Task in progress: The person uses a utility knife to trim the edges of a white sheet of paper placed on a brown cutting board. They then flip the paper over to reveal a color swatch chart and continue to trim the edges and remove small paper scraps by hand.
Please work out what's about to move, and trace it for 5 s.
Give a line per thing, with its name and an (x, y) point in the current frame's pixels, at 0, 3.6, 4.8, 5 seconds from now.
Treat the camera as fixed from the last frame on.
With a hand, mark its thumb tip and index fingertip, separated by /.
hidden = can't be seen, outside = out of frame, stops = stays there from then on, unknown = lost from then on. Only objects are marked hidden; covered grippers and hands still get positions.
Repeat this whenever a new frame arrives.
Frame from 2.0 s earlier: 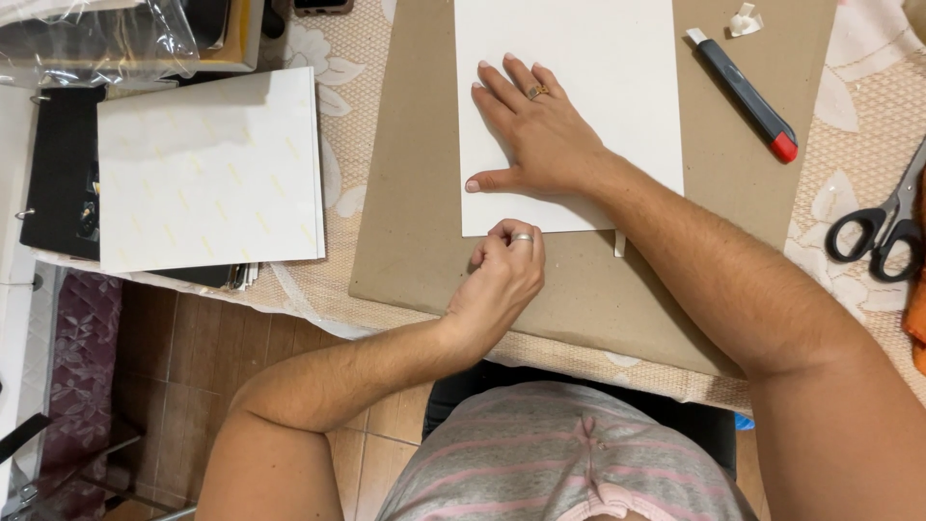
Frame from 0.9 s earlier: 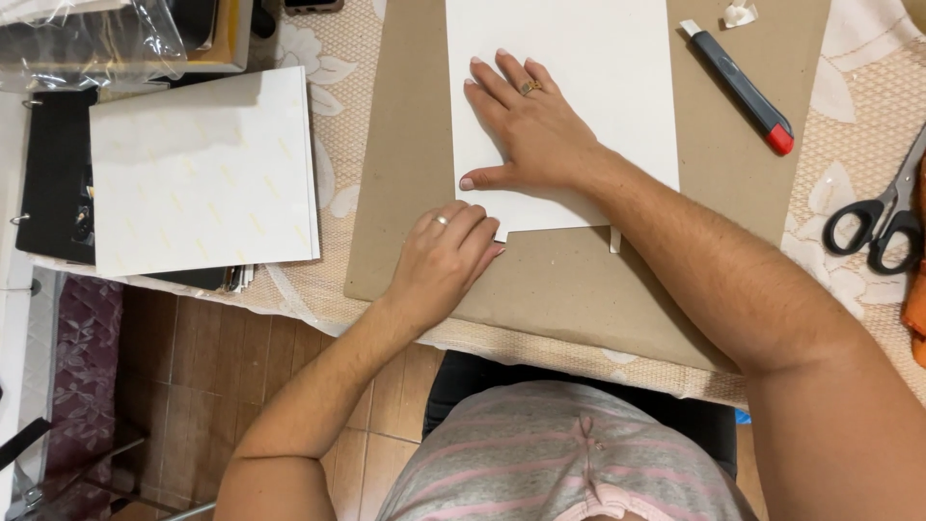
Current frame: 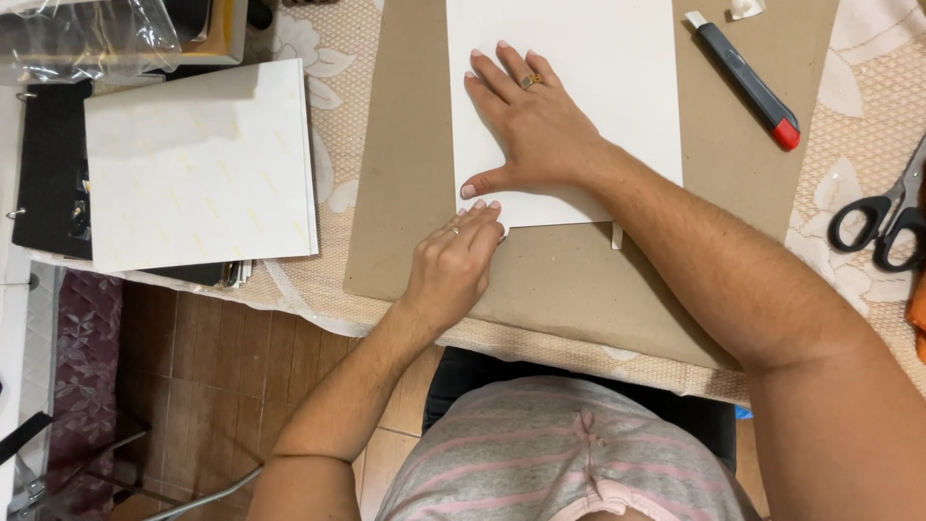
color swatch chart sheet: hidden (572, 414) (570, 101) (577, 115)
blank white paper sheet: (564, 98) (738, 177) hidden hidden
left hand: (486, 230)/(496, 233) (368, 243)/(351, 229) (397, 100)/(393, 98) (410, 60)/(405, 68)
right hand: (464, 198)/(470, 80) (642, 55)/(644, 120) (725, 113)/(711, 101) (719, 127)/(706, 114)

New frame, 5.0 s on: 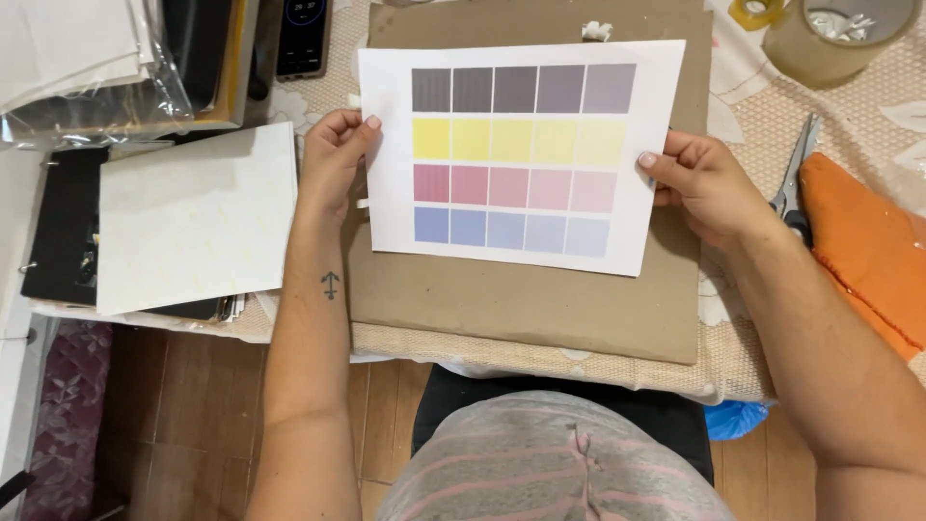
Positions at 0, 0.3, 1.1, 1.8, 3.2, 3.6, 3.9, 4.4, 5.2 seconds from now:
color swatch chart sheet: (518, 156) (514, 177) (519, 192) (520, 220) (511, 207) (492, 170) (498, 187) (513, 197) (508, 201)
blank white paper sheet: hidden hidden hidden hidden hidden (615, 129) (639, 158) (658, 121) (659, 120)
left hand: (378, 120)/(375, 126) (402, 124)/(393, 122) (404, 139)/(386, 143) (416, 158)/(400, 148) (399, 146)/(385, 154) (376, 140)/(370, 139) (379, 136)/(372, 138) (397, 141)/(389, 148) (394, 142)/(381, 149)
right hand: (632, 159)/(622, 150) (634, 170)/(628, 161) (643, 163)/(644, 161) (653, 148)/(645, 155) (642, 182)/(619, 160) (663, 164)/(650, 134) (644, 167)/(631, 152) (652, 161)/(636, 169) (653, 158)/(638, 165)

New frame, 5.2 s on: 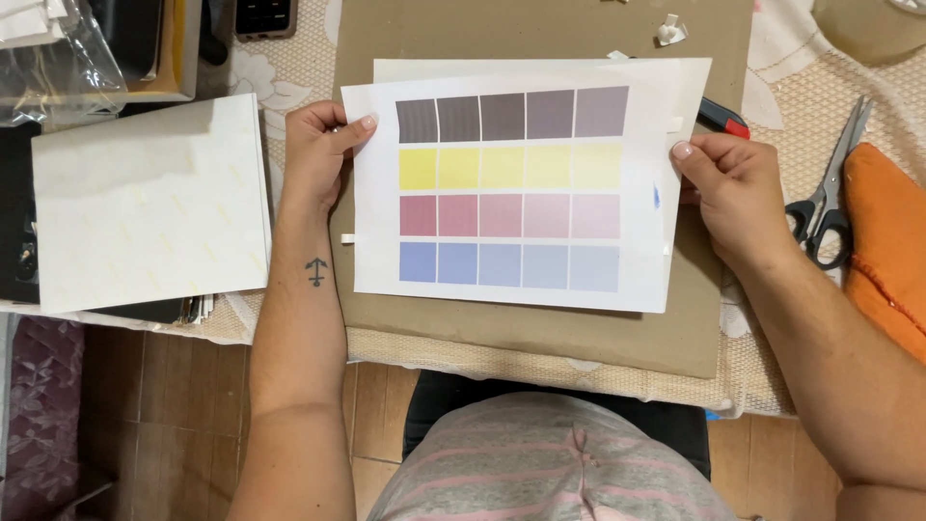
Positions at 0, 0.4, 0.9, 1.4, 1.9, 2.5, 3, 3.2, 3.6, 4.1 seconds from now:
color swatch chart sheet: (508, 192) (520, 182) (520, 150) (514, 134) (510, 140) (507, 138) (516, 134) (514, 125) (502, 121) (498, 111)
blank white paper sheet: (686, 101) (555, 50) (708, 67) (720, 61) (706, 83) (695, 114) (688, 129) (682, 112) (665, 111) (671, 103)
left hand: (375, 120)/(361, 128) (367, 122)/(374, 130) (388, 127)/(381, 128) (378, 115)/(368, 126) (377, 116)/(362, 127) (368, 114)/(350, 129) (370, 123)/(369, 125) (374, 131)/(379, 120) (378, 147)/(369, 150) (370, 136)/(360, 144)
right hand: (676, 146)/(658, 153) (694, 136)/(677, 142) (677, 145)/(668, 107) (673, 149)/(667, 109) (671, 152)/(666, 104) (672, 154)/(662, 109) (693, 132)/(680, 92) (676, 176)/(671, 85) (669, 185)/(671, 95) (665, 188)/(672, 106)

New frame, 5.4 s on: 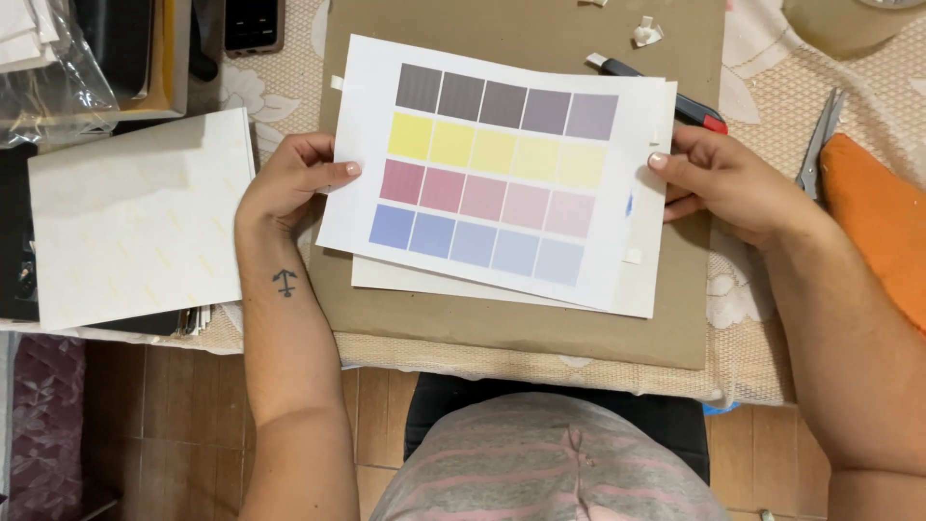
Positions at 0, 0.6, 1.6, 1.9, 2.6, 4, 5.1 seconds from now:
color swatch chart sheet: (489, 174) (495, 185) (497, 184) (494, 183) (484, 161) (505, 140) (486, 147)
blank white paper sheet: (634, 239) (648, 230) (667, 182) (666, 184) (656, 87) (694, 112) outside
left hand: (360, 172)/(358, 163) (356, 123)/(345, 147) (365, 126)/(349, 145) (363, 127)/(347, 146) (341, 113)/(325, 150) (375, 164)/(357, 120) (369, 166)/(363, 125)
right hand: (650, 170)/(624, 154) (652, 172)/(629, 158) (667, 145)/(650, 148) (670, 144)/(653, 143) (697, 116)/(685, 101) (686, 167)/(684, 65) outside

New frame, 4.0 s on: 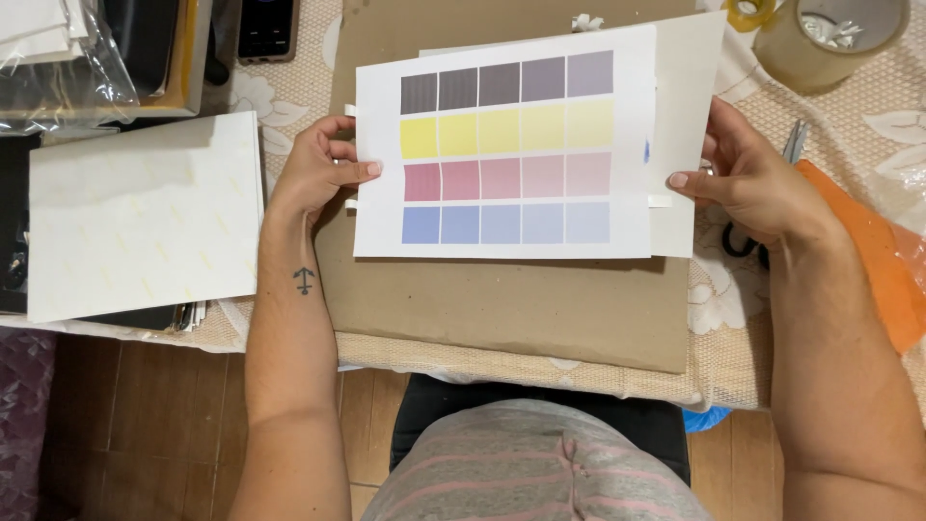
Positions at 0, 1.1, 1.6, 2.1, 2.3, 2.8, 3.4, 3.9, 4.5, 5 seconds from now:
color swatch chart sheet: (505, 153) (486, 160) (490, 164) (494, 156) (493, 112) (489, 214) (483, 203) (478, 190) stops
blank white paper sheet: (680, 133) outside hidden hidden hidden hidden hidden hidden hidden hidden
left hand: (380, 171)/(365, 129) (375, 172)/(370, 134) (383, 154)/(375, 130) (375, 142)/(370, 128) (339, 120)/(291, 135) (296, 176)/(306, 173) (342, 192)/(366, 183) (335, 170)/(365, 168) (355, 144)/(363, 118) (595, 300)/(610, 221)
right hand: (673, 183)/(671, 92) outside unknown

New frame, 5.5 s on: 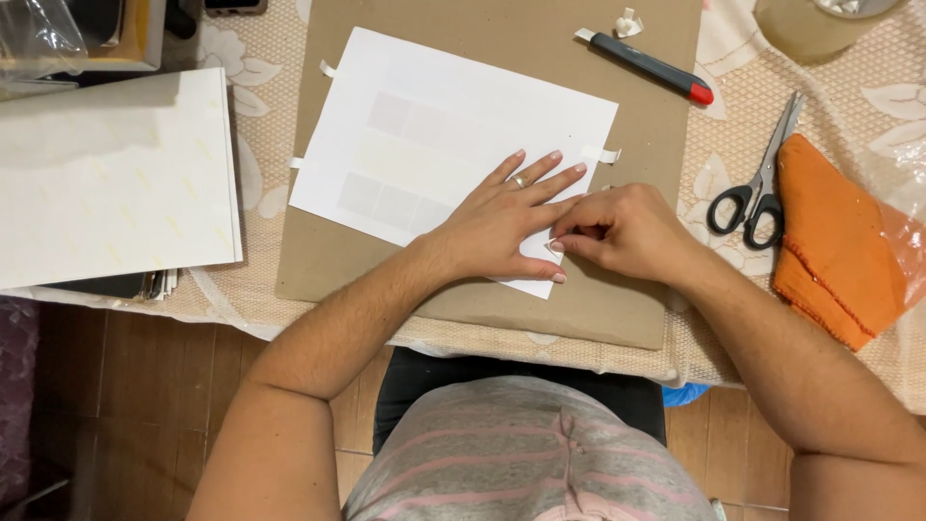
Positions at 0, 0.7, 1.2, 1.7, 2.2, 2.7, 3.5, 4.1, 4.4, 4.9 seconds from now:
left hand: (568, 284)/(585, 200) (567, 282)/(586, 199) (568, 283)/(586, 198) (565, 283)/(585, 196) (560, 287)/(585, 200) (560, 287)/(583, 200) (560, 287)/(573, 215) (560, 289)/(564, 225) (559, 289)/(558, 229) (559, 289)/(556, 229)

